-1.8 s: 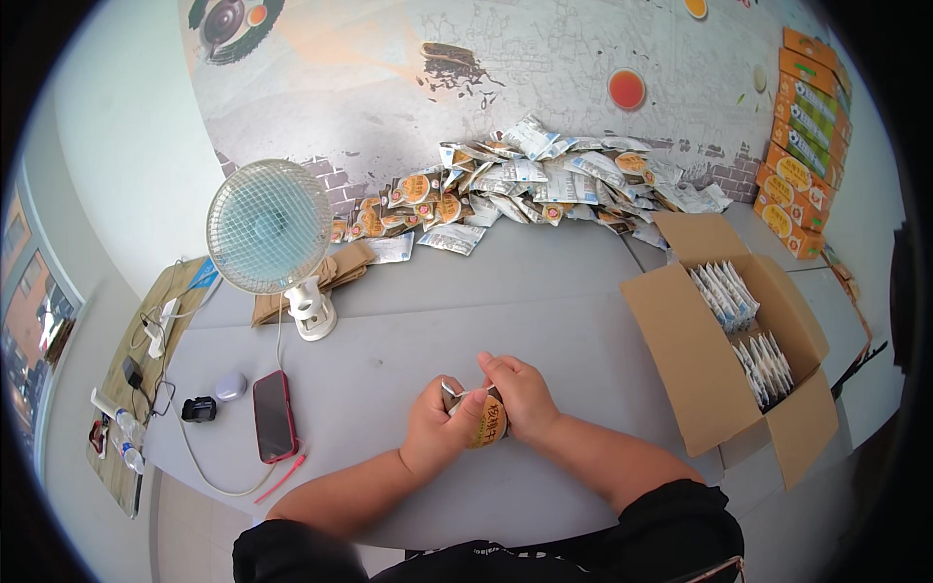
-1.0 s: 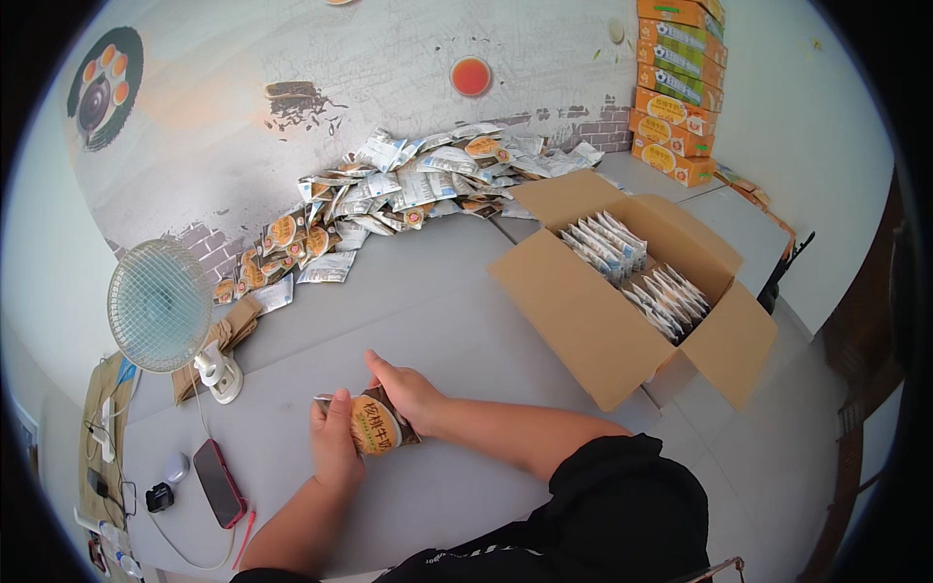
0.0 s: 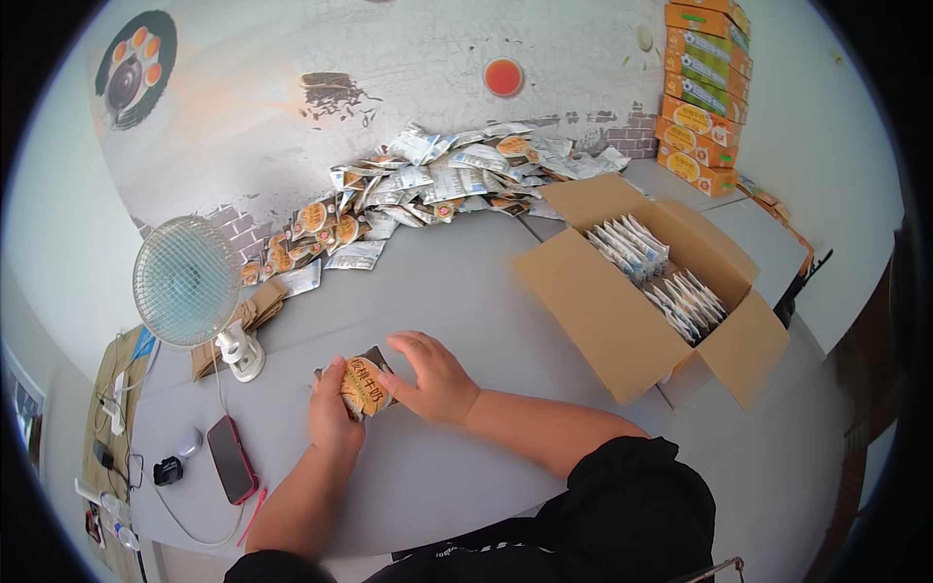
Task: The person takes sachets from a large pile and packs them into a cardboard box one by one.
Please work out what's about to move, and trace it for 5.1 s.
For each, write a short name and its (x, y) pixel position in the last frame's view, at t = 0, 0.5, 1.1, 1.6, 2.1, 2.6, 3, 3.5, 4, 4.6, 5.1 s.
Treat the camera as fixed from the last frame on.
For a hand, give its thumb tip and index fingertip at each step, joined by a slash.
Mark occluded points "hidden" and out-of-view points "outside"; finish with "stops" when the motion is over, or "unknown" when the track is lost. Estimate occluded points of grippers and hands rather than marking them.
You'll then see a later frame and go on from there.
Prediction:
brown and white sachet: (363, 385) (380, 367) (379, 385) (382, 385) (390, 389) (371, 383) (389, 391) (406, 409) (391, 402) (383, 393) (392, 372)
left hand: (337, 359)/(343, 363) (344, 366)/(359, 357) (356, 357)/(381, 362) (345, 357)/(379, 365) (362, 362)/(386, 370) (338, 353)/(367, 360) (339, 349)/(372, 366) (390, 368)/(390, 381) (352, 359)/(364, 375) (346, 369)/(357, 381) (374, 363)/(376, 362)
right hand: (382, 380)/(387, 345) (396, 389)/(390, 342) (381, 373)/(384, 373) (379, 373)/(383, 372) (393, 345)/(383, 367) (373, 375)/(384, 384) (381, 374)/(380, 385) (398, 346)/(413, 374) (390, 352)/(395, 369) (396, 346)/(382, 376) (417, 332)/(408, 350)

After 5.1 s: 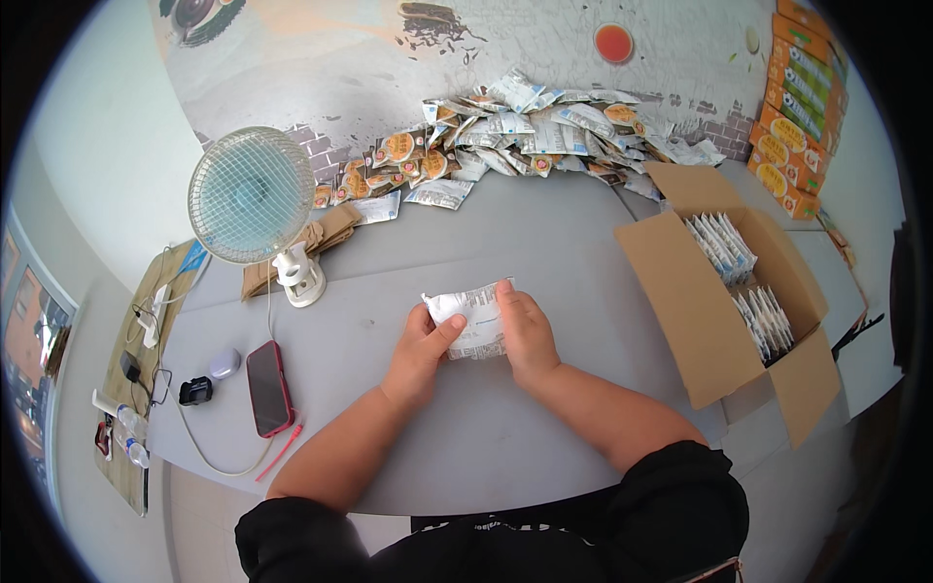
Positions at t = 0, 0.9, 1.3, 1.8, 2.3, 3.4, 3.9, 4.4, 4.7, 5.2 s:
brown and white sachet: (469, 322) (475, 327) (472, 322) (474, 348) (467, 327) (480, 332) (465, 323) (686, 230) (776, 231) (731, 239)
left hand: (456, 310)/(453, 309) (464, 321)/(460, 315) (446, 302)/(453, 308) (430, 292)/(444, 304) (435, 302)/(459, 314) (484, 344)/(488, 335) (468, 333)/(471, 320) (463, 341)/(464, 334) (469, 342)/(467, 345) (460, 347)/(457, 353)
right hand: (506, 285)/(489, 301) (477, 322)/(466, 314) (487, 302)/(477, 305) (471, 315)/(482, 334) (486, 296)/(470, 310) (474, 319)/(468, 310) (463, 326)/(452, 322) (687, 226)/(681, 217) (774, 225)/(781, 224) (731, 229)/(739, 241)

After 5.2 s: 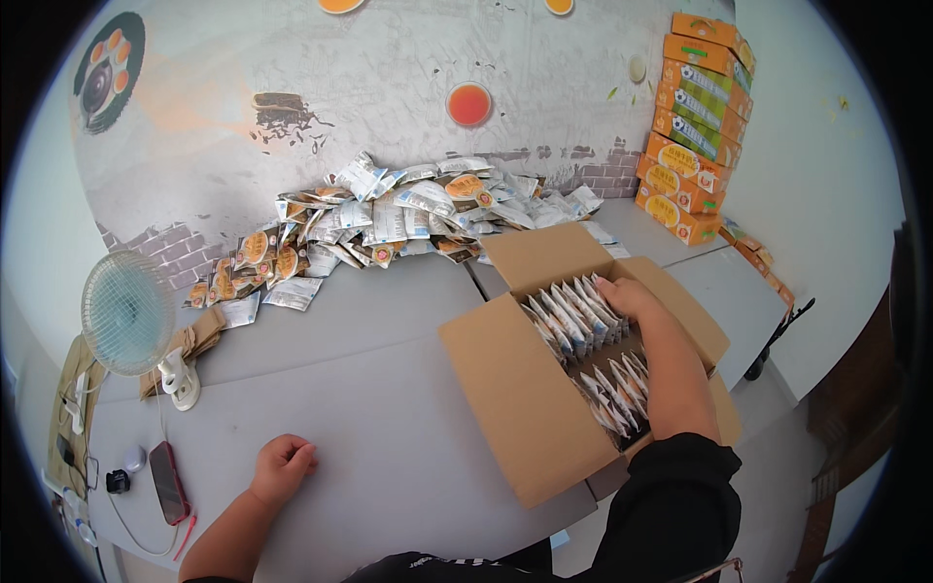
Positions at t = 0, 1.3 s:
left hand: (309, 448)/(310, 453) (530, 289)/(523, 294)
right hand: (599, 283)/(614, 292) (619, 437)/(635, 403)

